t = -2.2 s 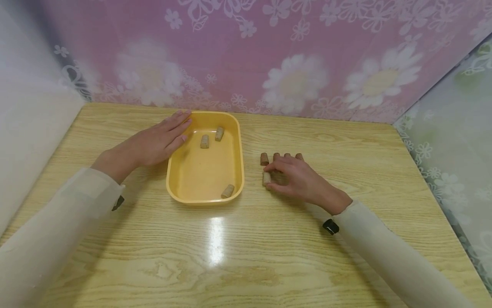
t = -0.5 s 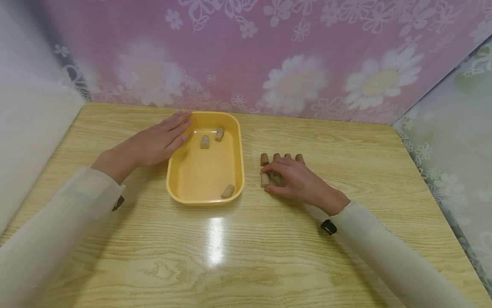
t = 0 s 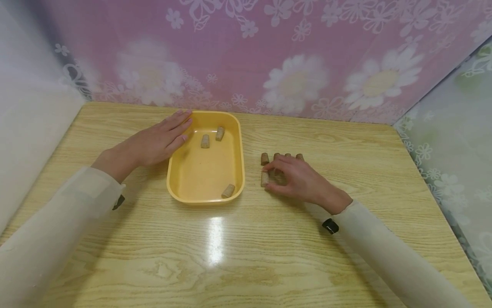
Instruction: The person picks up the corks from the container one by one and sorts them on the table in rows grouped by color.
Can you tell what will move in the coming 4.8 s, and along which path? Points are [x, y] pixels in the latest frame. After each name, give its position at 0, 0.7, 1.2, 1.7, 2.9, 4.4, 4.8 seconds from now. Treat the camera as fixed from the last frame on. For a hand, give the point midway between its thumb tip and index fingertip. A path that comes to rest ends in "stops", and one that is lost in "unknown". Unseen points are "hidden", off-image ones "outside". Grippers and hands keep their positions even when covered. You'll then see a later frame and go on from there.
right hand: [269, 180] [268, 170] [262, 165] [253, 165] [233, 174] [225, 192] [219, 189]

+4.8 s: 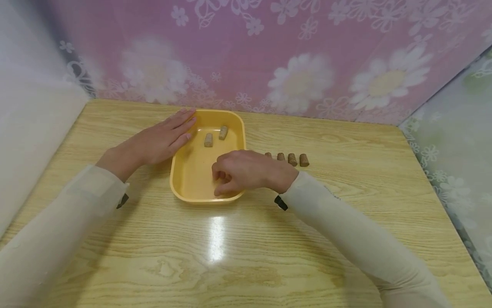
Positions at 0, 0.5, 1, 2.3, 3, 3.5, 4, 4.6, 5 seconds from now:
light tan cork: hidden [218, 187] [215, 183] [217, 166] [226, 162] [237, 158] [250, 159] [263, 163] [269, 166]
right hand: [222, 188] [224, 188] [222, 187] [221, 167] [230, 164] [241, 160] [254, 162] [267, 165] [273, 168]

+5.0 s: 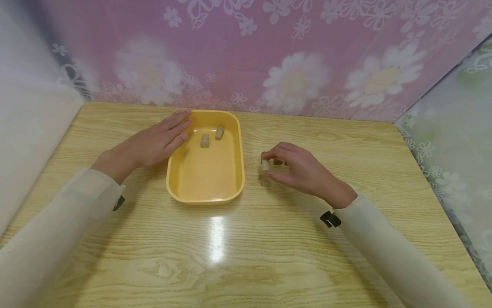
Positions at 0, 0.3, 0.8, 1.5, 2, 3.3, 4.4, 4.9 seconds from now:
light tan cork: [265, 165] [270, 167] [278, 170] [280, 177] stops
right hand: [269, 167] [275, 169] [283, 172] [285, 177] [283, 178] [283, 177] [276, 159] [270, 156]

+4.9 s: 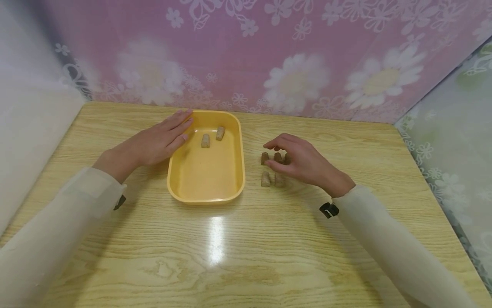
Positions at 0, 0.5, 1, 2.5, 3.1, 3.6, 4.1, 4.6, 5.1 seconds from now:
right hand: [270, 157] [263, 153] [258, 150] [235, 143] [226, 141] [219, 140] [215, 139] [210, 141] [209, 138]

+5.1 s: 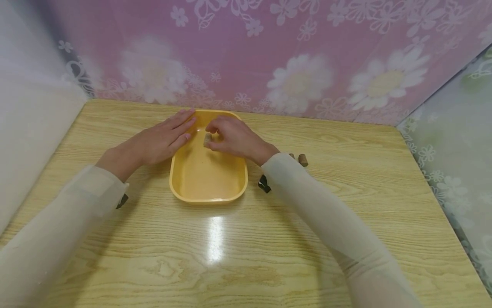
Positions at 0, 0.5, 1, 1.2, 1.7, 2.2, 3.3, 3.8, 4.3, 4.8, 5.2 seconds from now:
light tan cork: [208, 139] [208, 139] [208, 139] [209, 140] [209, 140] [207, 141] [218, 139] [225, 139] [239, 139] [251, 141] [260, 145]
right hand: [212, 137] [212, 138] [213, 141] [214, 142] [213, 142] [212, 141] [221, 140] [229, 141] [243, 141] [255, 143] [264, 147]

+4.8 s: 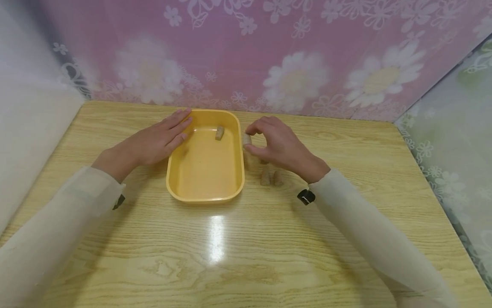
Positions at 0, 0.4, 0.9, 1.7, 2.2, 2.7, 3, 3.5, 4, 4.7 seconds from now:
light tan cork: [247, 139] [256, 143] [268, 147] [284, 157] [289, 163] [292, 170] [292, 174] [291, 178] stops
right hand: [251, 142] [260, 146] [273, 150] [288, 159] [294, 164] [296, 171] [295, 175] [295, 177] stops

